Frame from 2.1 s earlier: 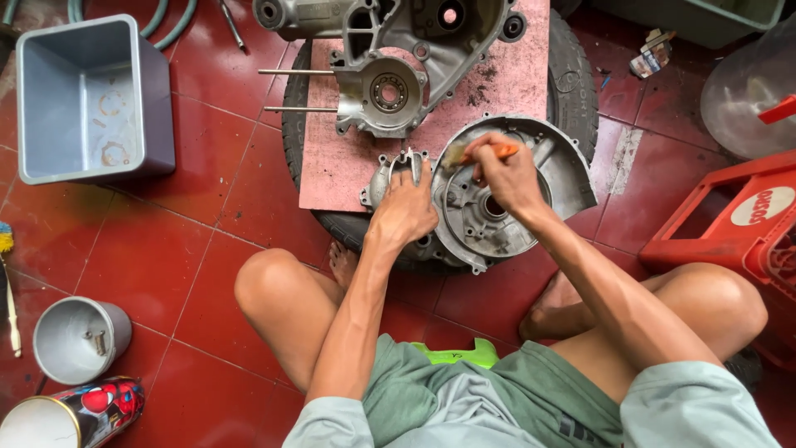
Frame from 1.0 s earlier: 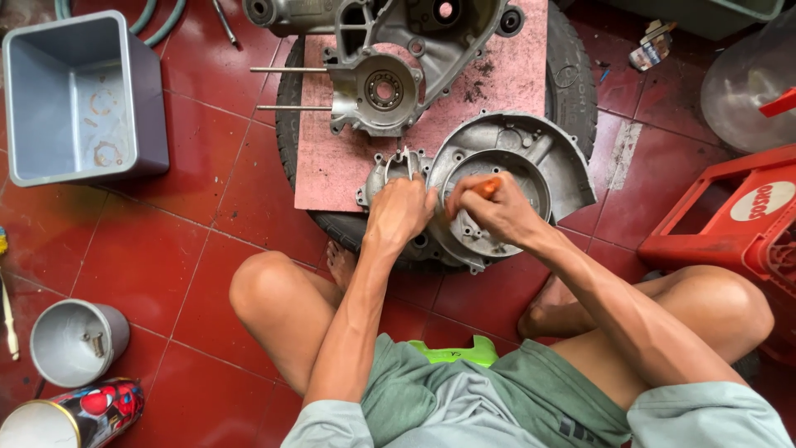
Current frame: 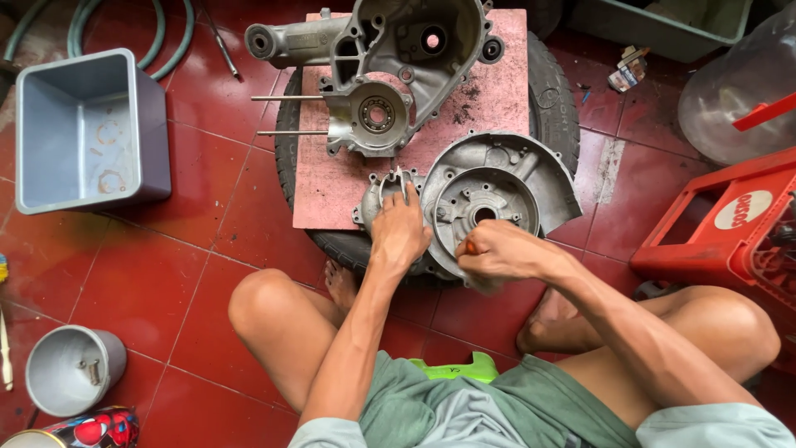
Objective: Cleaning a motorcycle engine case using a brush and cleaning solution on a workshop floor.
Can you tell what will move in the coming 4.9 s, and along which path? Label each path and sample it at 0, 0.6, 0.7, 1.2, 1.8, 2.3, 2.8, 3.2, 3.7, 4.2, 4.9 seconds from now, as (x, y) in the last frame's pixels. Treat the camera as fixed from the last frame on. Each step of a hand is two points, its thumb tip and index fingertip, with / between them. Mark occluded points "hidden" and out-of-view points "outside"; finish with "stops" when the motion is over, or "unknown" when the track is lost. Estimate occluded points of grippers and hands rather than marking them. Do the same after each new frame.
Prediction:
orange-handled paintbrush: (471, 253) (563, 147) (523, 175) (501, 189) (481, 185) (497, 172) (481, 176) (481, 177) (470, 185) (479, 174) (481, 167)
left hand: (426, 233)/(407, 190) (436, 228)/(417, 180) (446, 221)/(443, 177) (433, 216)/(437, 199) (433, 202)/(430, 208) (426, 205)/(436, 203) (428, 206)/(435, 190) (431, 216)/(444, 199) (446, 229)/(440, 218) (441, 235)/(440, 201) (447, 238)/(449, 208)
right hand: (457, 268)/(487, 273) (557, 157)/(541, 140) (513, 181)/(501, 170) (496, 188)/(484, 200) (476, 175)/(473, 193) (492, 168)/(479, 175) (480, 170)/(467, 174) (487, 165)/(473, 177) (464, 180)/(460, 186) (481, 168)/(470, 178) (473, 163)/(470, 168)

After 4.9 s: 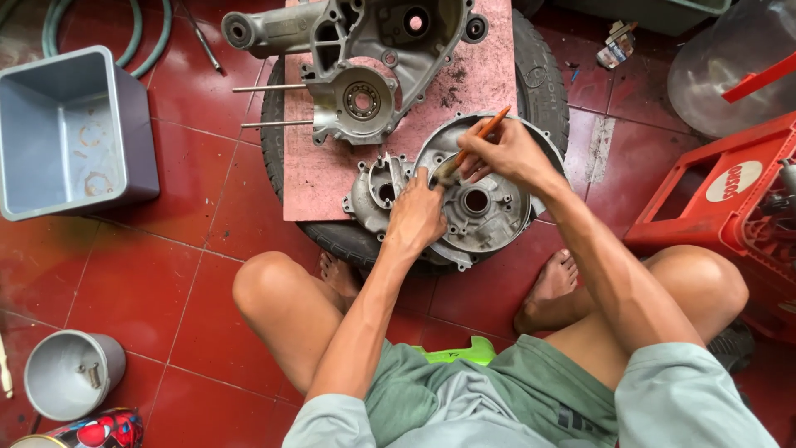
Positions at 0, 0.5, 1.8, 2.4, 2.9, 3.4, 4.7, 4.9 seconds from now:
orange-handled paintbrush: (470, 147) (486, 139) (489, 149) (489, 167) (489, 170) (497, 165) (508, 172) (533, 149)
right hand: (462, 143)/(460, 149) (468, 135)/(474, 144) (481, 163)/(481, 155) (478, 177)/(477, 170) (482, 178)/(491, 178) (489, 176)/(502, 178) (491, 193)/(502, 198) (518, 157)/(524, 176)

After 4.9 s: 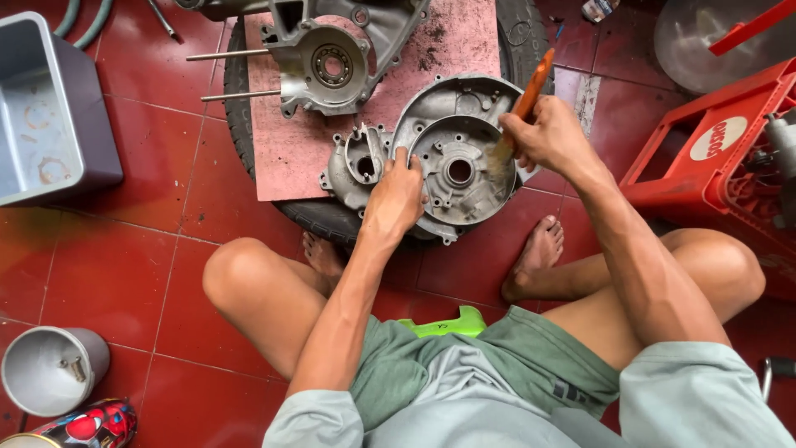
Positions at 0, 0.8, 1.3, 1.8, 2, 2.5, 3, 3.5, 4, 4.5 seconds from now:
orange-handled paintbrush: (519, 112) (494, 122) (477, 144) (483, 167) (467, 209) (461, 193) (501, 135) (470, 151) (460, 178) (531, 64)
left hand: (426, 205)/(412, 163) (425, 204)/(430, 177) (426, 203)/(433, 176) (425, 200)/(430, 173) (426, 201)/(431, 172) (425, 200)/(429, 172) (417, 194)/(427, 165) (416, 185)/(412, 166) (417, 178)/(417, 169) (456, 222)/(427, 175)
right hand: (504, 121)/(510, 141) (475, 138)/(481, 146) (461, 153)/(471, 161) (472, 184)/(465, 182) (485, 214)/(455, 212) (460, 221)/(452, 214) (483, 155)/(492, 155) (440, 168)/(446, 158) (461, 212)/(470, 202) (522, 51)/(529, 49)

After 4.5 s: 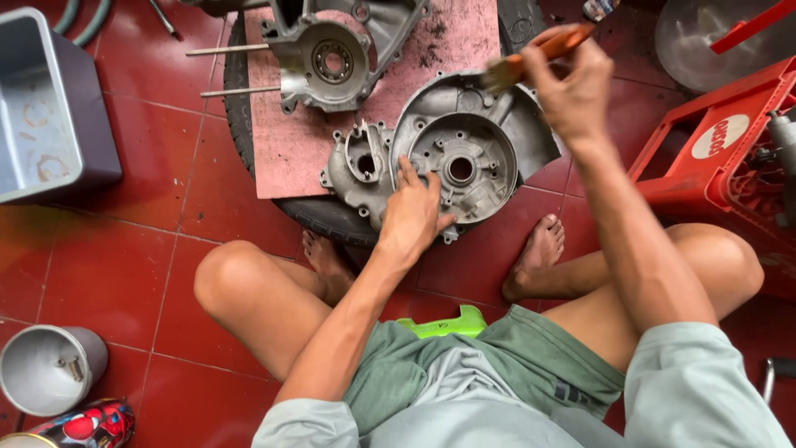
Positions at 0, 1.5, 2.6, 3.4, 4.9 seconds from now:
orange-handled paintbrush: (535, 59) (552, 122) (546, 118) (556, 111) (481, 82)
left hand: (457, 220)/(428, 172) (454, 224)/(429, 177) (444, 218)/(429, 172) stops
right hand: (526, 46)/(533, 44) (541, 126)/(548, 128) (532, 121)/(531, 132) (551, 106)/(550, 114) (471, 83)/(474, 82)

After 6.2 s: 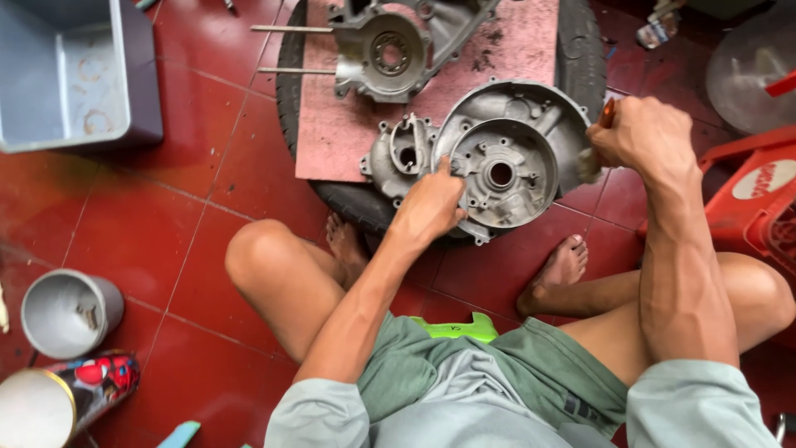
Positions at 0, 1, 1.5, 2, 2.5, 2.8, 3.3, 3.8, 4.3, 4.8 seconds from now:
orange-handled paintbrush: (599, 134) (453, 149) (396, 202) (378, 209) (363, 214) (394, 231) (413, 288) (454, 280) (516, 160) (530, 200)
left hand: (462, 214)/(450, 195) (385, 195)/(386, 168) (382, 188)/(356, 170) (367, 174)/(365, 165) (350, 187)/(367, 167) (355, 159)/(357, 169) (385, 159)/(370, 161) (412, 151)/(391, 138) (426, 169)/(416, 147) (418, 168)/(397, 147)
right hand: (603, 129)/(609, 133) (454, 144)/(444, 156) (395, 210)/(399, 202) (352, 216)/(380, 226) (362, 220)/(362, 218) (393, 249)/(401, 243) (409, 299)/(417, 293) (438, 294)/(459, 292) (505, 173)/(513, 169) (478, 181)/(498, 190)

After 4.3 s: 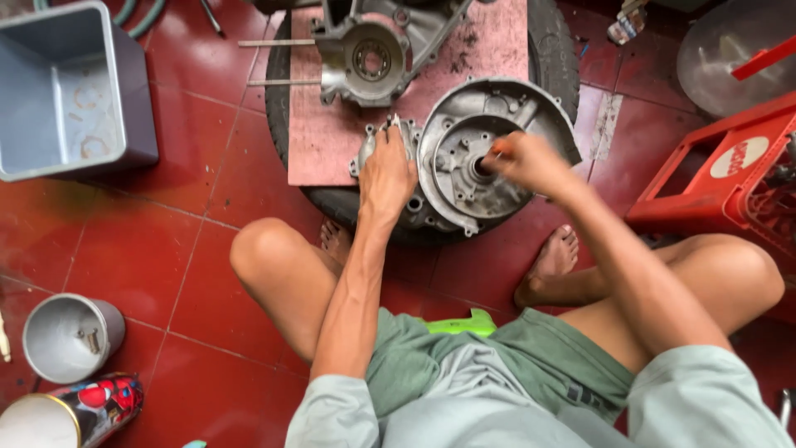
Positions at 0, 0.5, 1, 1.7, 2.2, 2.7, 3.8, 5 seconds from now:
orange-handled paintbrush: (495, 152) (511, 189) (513, 184) (542, 211) (573, 208) (702, 217) (669, 227) (626, 219)
silver crankcase half with round flywheel housing: (470, 157) (472, 158) (472, 157) (493, 192) (523, 183) (623, 204) (630, 199) (592, 188)
left hand: (410, 166)/(399, 145) (402, 165)/(381, 147) (401, 157)/(394, 174) (424, 187)/(412, 209) (450, 162)/(439, 196) (589, 228)/(557, 234) (618, 224)/(604, 238) (573, 228)/(554, 234)
right hand: (486, 165)/(493, 161) (461, 174)/(481, 182) (472, 182)/(483, 183) (496, 216)/(511, 218) (526, 208)/(540, 210) (642, 225)/(661, 232) (611, 210)/(649, 203) (578, 201)/(610, 195)

